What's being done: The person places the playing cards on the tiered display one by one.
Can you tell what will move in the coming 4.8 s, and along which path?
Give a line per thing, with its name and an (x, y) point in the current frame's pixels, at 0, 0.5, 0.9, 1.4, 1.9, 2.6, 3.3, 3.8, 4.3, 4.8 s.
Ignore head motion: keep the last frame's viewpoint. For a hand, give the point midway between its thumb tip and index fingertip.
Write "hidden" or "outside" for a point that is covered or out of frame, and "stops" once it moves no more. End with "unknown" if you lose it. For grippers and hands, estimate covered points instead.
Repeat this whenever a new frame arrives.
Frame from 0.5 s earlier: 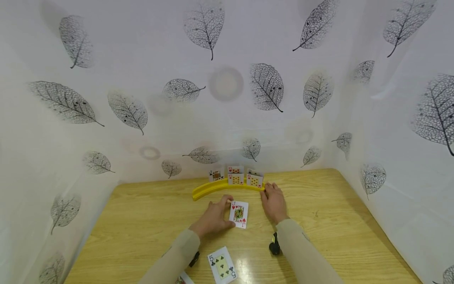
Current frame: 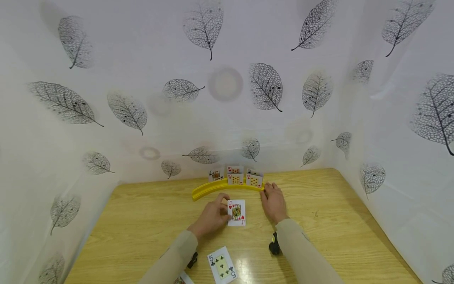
jack of hearts playing card: (236, 212) (231, 207) (225, 198) (218, 190) (216, 186) (217, 184) stops
left hand: (231, 209) (226, 209) (221, 203) (214, 195) (212, 192) (212, 189) stops

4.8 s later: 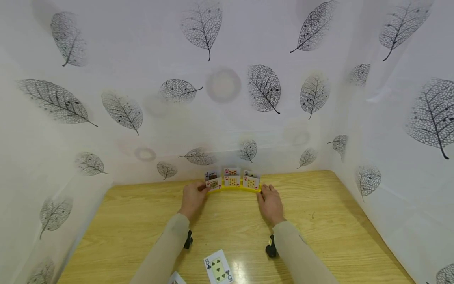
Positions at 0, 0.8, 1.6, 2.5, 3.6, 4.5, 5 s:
left hand: (209, 188) (209, 186) (209, 188) (208, 187) (201, 198) (183, 234) (178, 261)

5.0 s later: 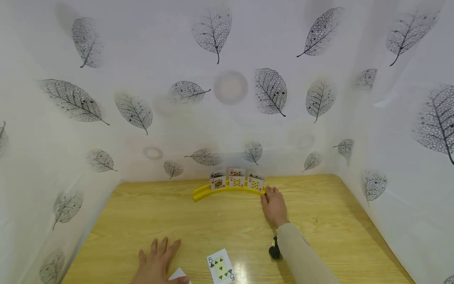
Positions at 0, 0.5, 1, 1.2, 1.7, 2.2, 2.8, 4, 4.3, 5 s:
jack of diamonds playing card: (179, 275) (179, 275) (179, 277) (180, 275) (181, 271) (181, 268) (181, 263) (183, 226) (183, 219) (187, 199)
left hand: (183, 258) (183, 267) (183, 268) (183, 267) (182, 267) (184, 265) (183, 253) (180, 226) (178, 217) (182, 197)

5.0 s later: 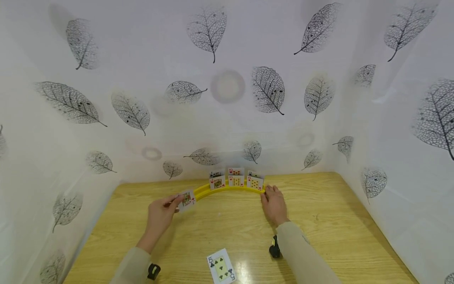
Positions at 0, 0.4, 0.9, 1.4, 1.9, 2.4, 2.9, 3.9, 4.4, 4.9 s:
jack of diamonds playing card: (186, 200) (189, 189) (191, 184) (195, 182) (197, 182) stops
left hand: (181, 197) (184, 190) (186, 185) (190, 182) (192, 183) (195, 183) (196, 183) (193, 186) (191, 204) (202, 226)

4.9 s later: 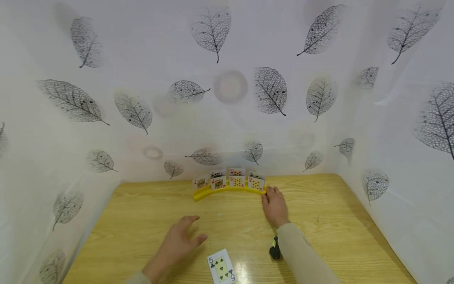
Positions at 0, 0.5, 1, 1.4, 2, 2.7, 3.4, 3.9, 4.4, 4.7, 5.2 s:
five of clubs playing card: (221, 268) (221, 268) (221, 268) (221, 267) (220, 263) (219, 258) (219, 259) (214, 242) (205, 222) (200, 211) (198, 197)
left hand: (203, 226) (215, 253) (216, 262) (215, 263) (214, 263) (213, 259) (211, 253) (206, 240) (197, 221) (192, 211) (190, 198)

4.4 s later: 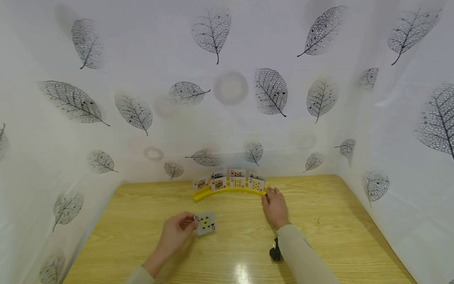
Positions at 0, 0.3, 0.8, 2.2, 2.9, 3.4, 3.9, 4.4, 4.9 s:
five of clubs playing card: (205, 223) (200, 212) (198, 198) (201, 189) stops
left hand: (197, 222) (192, 212) (190, 199) (194, 191) stops

